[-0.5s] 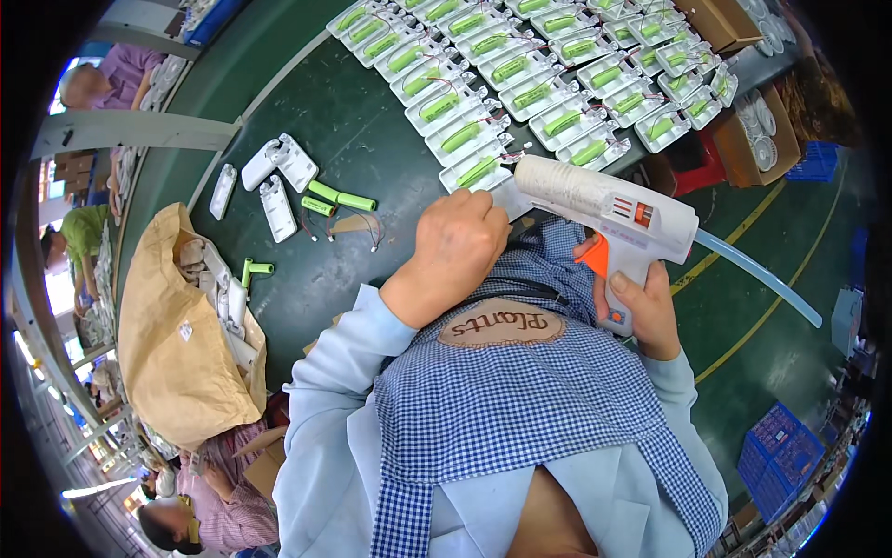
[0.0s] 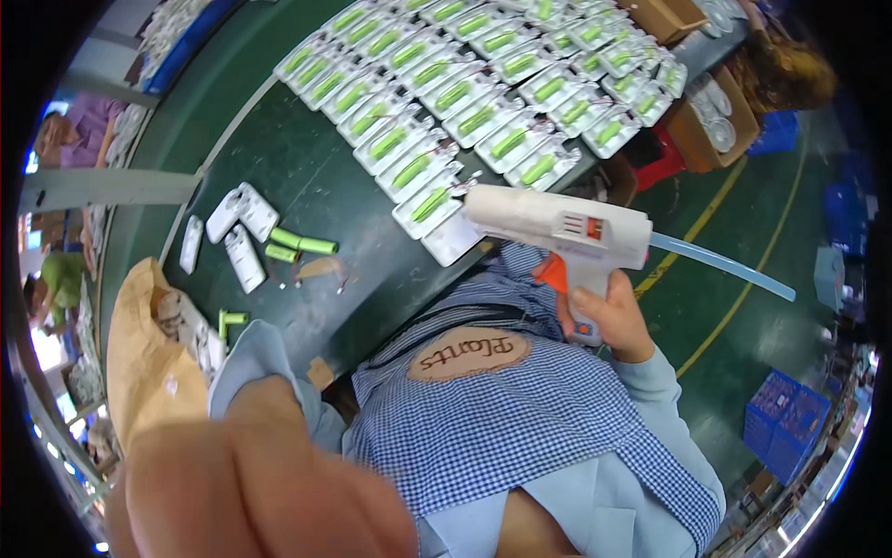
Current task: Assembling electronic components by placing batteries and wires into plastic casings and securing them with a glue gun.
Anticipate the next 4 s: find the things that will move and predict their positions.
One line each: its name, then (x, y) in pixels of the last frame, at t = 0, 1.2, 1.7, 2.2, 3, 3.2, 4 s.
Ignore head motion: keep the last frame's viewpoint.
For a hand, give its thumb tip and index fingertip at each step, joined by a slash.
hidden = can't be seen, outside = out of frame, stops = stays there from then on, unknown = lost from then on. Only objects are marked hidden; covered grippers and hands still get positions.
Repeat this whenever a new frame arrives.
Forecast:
white hot glue gun with orange trigger: (569, 240) (565, 240) (565, 242) (573, 240) (583, 248) (585, 249) (586, 266)
green battery with wires: (318, 246) (318, 246) (318, 246) (318, 246) (318, 246) (318, 246) (333, 234)
left hand: (318, 500)/(308, 489) (276, 449)/(275, 448) (318, 302)/(319, 297) (279, 419)/(286, 416) (412, 207)/(382, 176) (423, 202)/(387, 169) (325, 243)/(333, 224)
right hand: (573, 293)/(556, 260) (567, 300)/(552, 257) (564, 302)/(548, 257) (571, 305)/(553, 261) (585, 307)/(563, 268) (587, 309)/(567, 270) (588, 322)/(575, 289)

